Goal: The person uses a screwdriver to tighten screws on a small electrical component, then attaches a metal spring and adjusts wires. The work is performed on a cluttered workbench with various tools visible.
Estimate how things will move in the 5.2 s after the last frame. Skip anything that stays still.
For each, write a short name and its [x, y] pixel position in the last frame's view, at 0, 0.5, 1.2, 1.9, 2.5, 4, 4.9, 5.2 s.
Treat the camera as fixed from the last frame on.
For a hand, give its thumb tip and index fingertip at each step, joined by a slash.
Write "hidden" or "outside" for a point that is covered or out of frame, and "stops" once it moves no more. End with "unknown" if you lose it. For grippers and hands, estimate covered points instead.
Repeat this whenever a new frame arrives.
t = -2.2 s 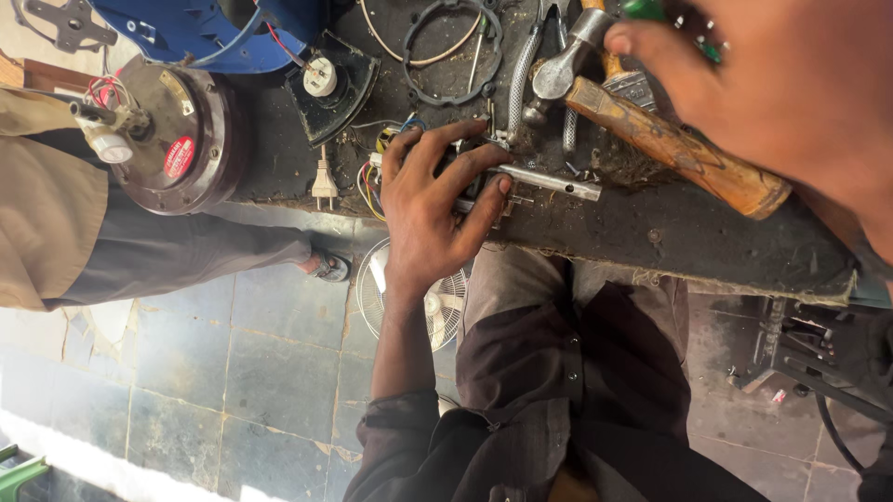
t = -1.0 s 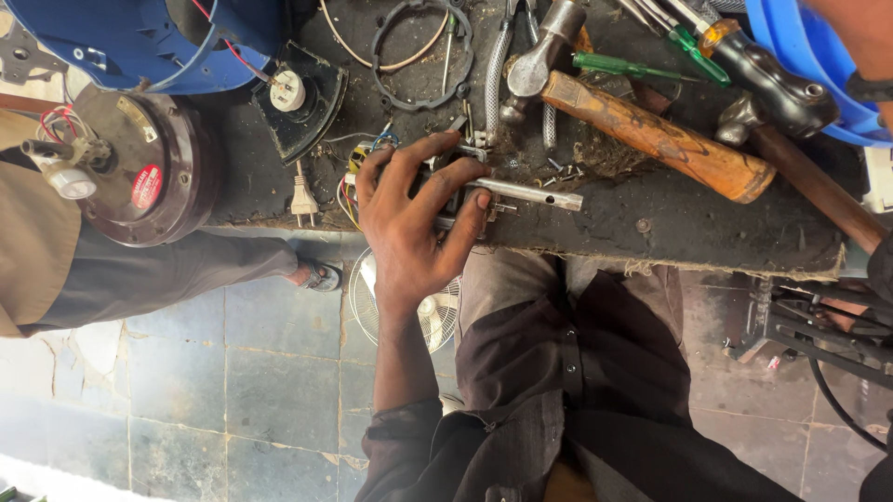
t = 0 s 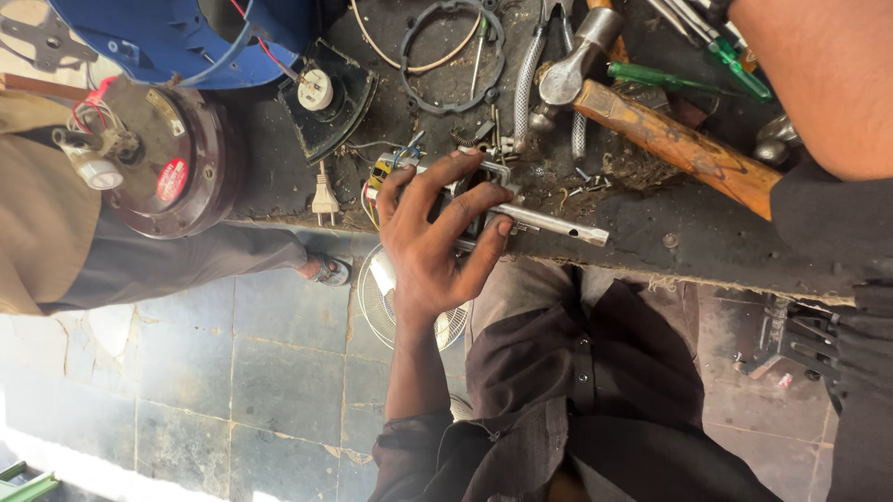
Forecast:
small electric motor with coloured wires: [433, 195] [434, 197] [437, 201] [440, 190] [439, 191] [455, 170] [445, 180] [443, 184]
steel tubular box spanner: [550, 223] [549, 225] [557, 223] [549, 188] [550, 186] [550, 191] stops
green screwdriver with yellow-sleeved shaft: hidden hidden hidden [780, 197] [672, 183] [649, 133] [635, 102] [630, 91]
left hand: [504, 222]/[499, 193] [505, 225]/[499, 194] [511, 225]/[507, 197] [510, 190]/[503, 163] [509, 191]/[504, 163] [523, 195]/[515, 164] [511, 197]/[504, 172] [510, 199]/[502, 172]
right hand: [647, 79]/[654, 60] [667, 76]/[677, 61] [689, 80]/[697, 74] [754, 116]/[748, 108] [638, 189]/[662, 120] [555, 213]/[580, 172] unknown

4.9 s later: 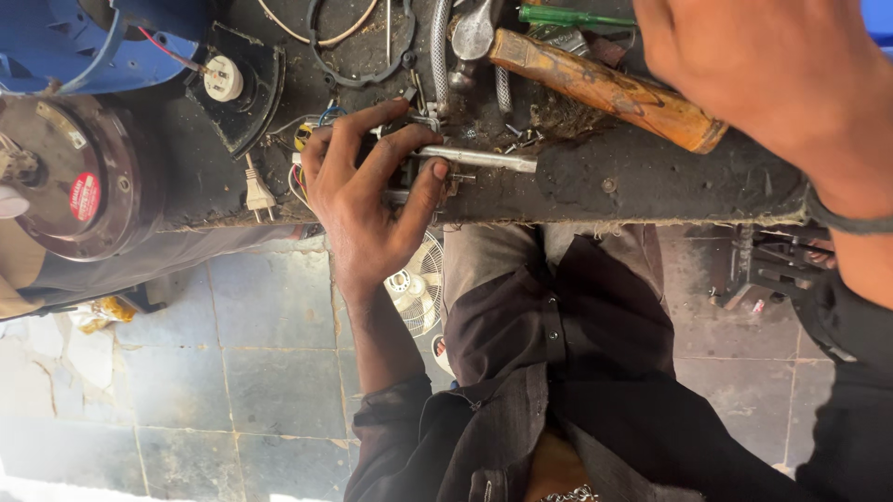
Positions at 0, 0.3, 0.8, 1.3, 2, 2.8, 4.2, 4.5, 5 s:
small electric motor with coloured wires: [366, 156] [364, 161] [354, 164] [353, 166] [356, 162] [360, 166] [355, 173] stops
steel tubular box spanner: [477, 158] [479, 158] [478, 165] [478, 170] [477, 176] [475, 180] [450, 160] [443, 159] [464, 165]
green screwdriver with yellow-sleeved shaft: [521, 28] [513, 16] outside stops
small green screwdriver with bare steel shaft: outside outside [627, 8] [624, 50] [569, 91] [515, 104] [486, 145] [493, 130] [498, 198]
left hand: [440, 163]/[428, 138] [439, 166]/[426, 138] [441, 171]/[425, 142] [441, 174]/[426, 146] [440, 179]/[423, 152] [439, 185]/[423, 156] [446, 177]/[419, 141] stops

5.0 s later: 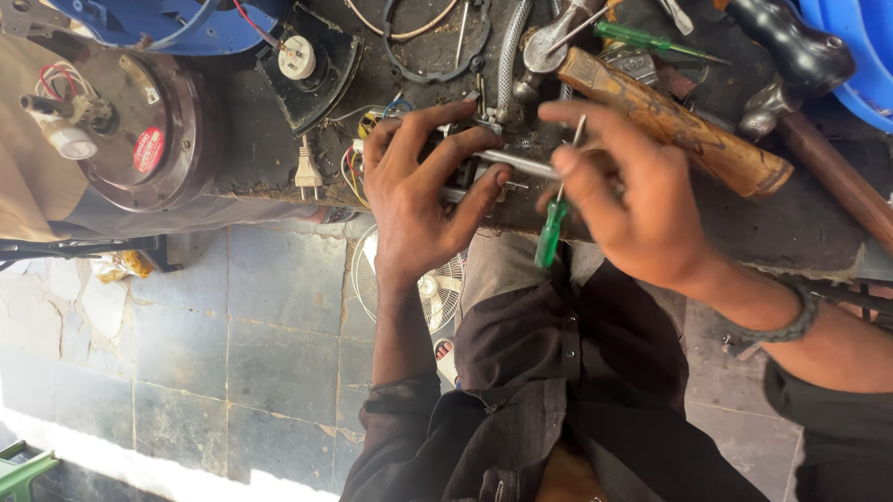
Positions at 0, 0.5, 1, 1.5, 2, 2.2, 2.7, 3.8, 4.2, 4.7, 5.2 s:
small green screwdriver with bare steel shaft: [560, 199] [552, 211] [559, 208] [543, 217] [598, 100] [596, 85] [587, 131] [563, 206] [561, 184] [577, 160] [546, 216]
right hand: [554, 160]/[545, 122] [557, 199]/[542, 153] [547, 187]/[554, 144] [545, 202]/[555, 139] [567, 141]/[628, 11] [561, 150]/[559, 79] [552, 228]/[551, 146] [571, 265]/[552, 156] [542, 208]/[571, 145] [587, 136]/[563, 117] [540, 299]/[524, 244]

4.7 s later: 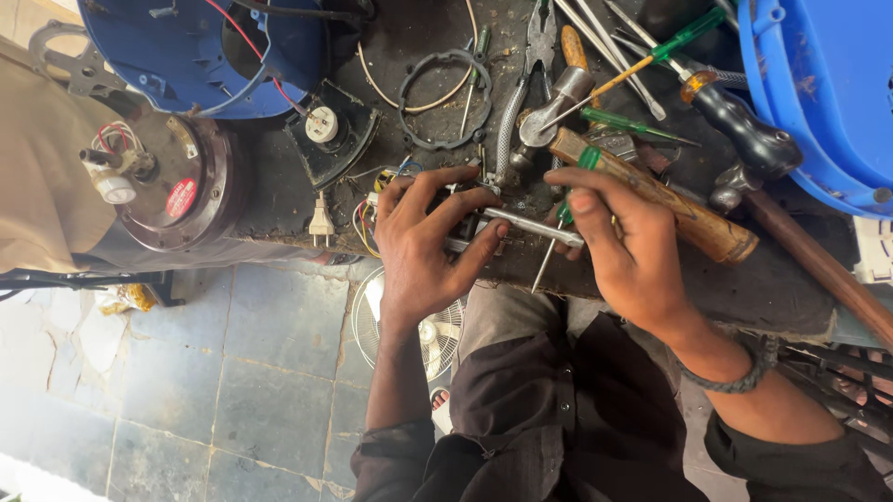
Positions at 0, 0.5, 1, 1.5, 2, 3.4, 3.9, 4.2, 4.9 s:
steel tubular box spanner: [532, 226] [533, 220] [523, 208] [520, 222] [528, 209] [520, 208] [533, 218] [531, 219] [536, 225]
small green screwdriver with bare steel shaft: [565, 216] [538, 263] [580, 176] [555, 229] hidden [549, 267] [550, 231] [556, 240] [547, 238]
left hand: [501, 228]/[490, 200] [504, 219]/[492, 196] [512, 227]/[491, 189] [508, 234]/[483, 174] [508, 235]/[481, 174] [524, 228]/[505, 185] [522, 226]/[508, 193] [523, 225]/[505, 200] [526, 229]/[516, 201]
right hand: [573, 197]/[553, 180] [530, 337]/[518, 287] [554, 241]/[532, 183] [531, 251]/[550, 208] [569, 202]/[552, 196] [539, 199]/[515, 199] [556, 156]/[557, 162] [578, 212]/[570, 189] [587, 212]/[582, 162]

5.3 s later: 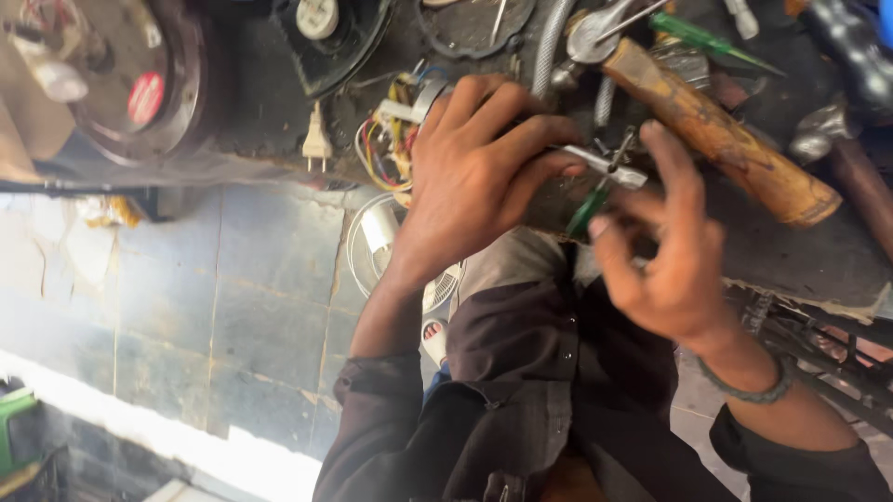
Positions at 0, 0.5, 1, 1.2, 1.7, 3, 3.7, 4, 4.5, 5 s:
steel tubular box spanner: [593, 160] [569, 150] [565, 165] [560, 165] [581, 174] [571, 168] [591, 181] [602, 149] [570, 152] [590, 156]
small green screwdriver with bare steel shaft: [604, 187] [627, 130] [631, 144] [630, 148] [585, 230] [586, 182] [601, 199] [642, 171] [629, 138] [598, 219]
left hand: [579, 164]/[571, 125] [573, 183]/[559, 127] [554, 176]/[555, 137] [550, 176]/[553, 139] [566, 185]/[556, 141] [581, 187]/[564, 145] [581, 197]/[573, 155] [589, 197]/[558, 80] [577, 192]/[545, 78] [573, 183]/[563, 124]
right hand: [604, 216]/[661, 120] [637, 183]/[671, 106] [565, 185]/[582, 142] [572, 184]/[587, 161] [610, 147]/[604, 114] [641, 144]/[629, 120] [595, 201]/[619, 154] [631, 169]/[644, 146] [609, 172]/[597, 171] [601, 165]/[604, 120]

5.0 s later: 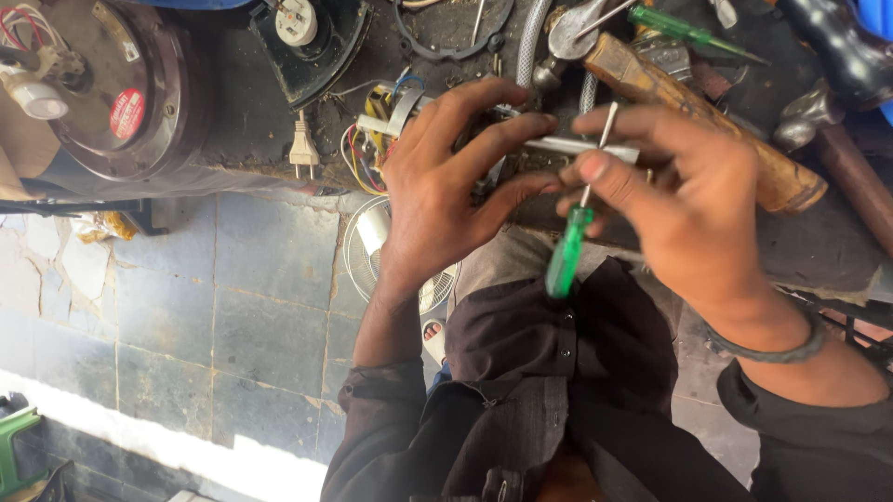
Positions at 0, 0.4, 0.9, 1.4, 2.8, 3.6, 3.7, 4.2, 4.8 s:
steel tubular box spanner: [572, 146] [584, 141] [585, 139] [589, 152] [576, 156] [560, 177] [551, 178] [548, 175] [560, 168]
small green screwdriver with bare steel shaft: [583, 209] [580, 207] [561, 250] [665, 235] [644, 77] [603, 144] [607, 146] [571, 237] [560, 221]
left hand: [557, 174]/[543, 115] [548, 145]/[550, 108] [549, 145]/[553, 109] [554, 157]/[558, 121] [549, 160]/[548, 126] [533, 180]/[529, 144] [533, 185]/[525, 140] [544, 189]/[537, 149] [546, 180]/[537, 140]
right hand: [583, 155]/[585, 109] [598, 188]/[623, 112] [536, 327]/[578, 161] [654, 228]/[694, 192] [631, 113]/[616, 102] [593, 182]/[553, 174] [578, 187]/[549, 180] [589, 188]/[577, 142] [542, 267]/[567, 169]

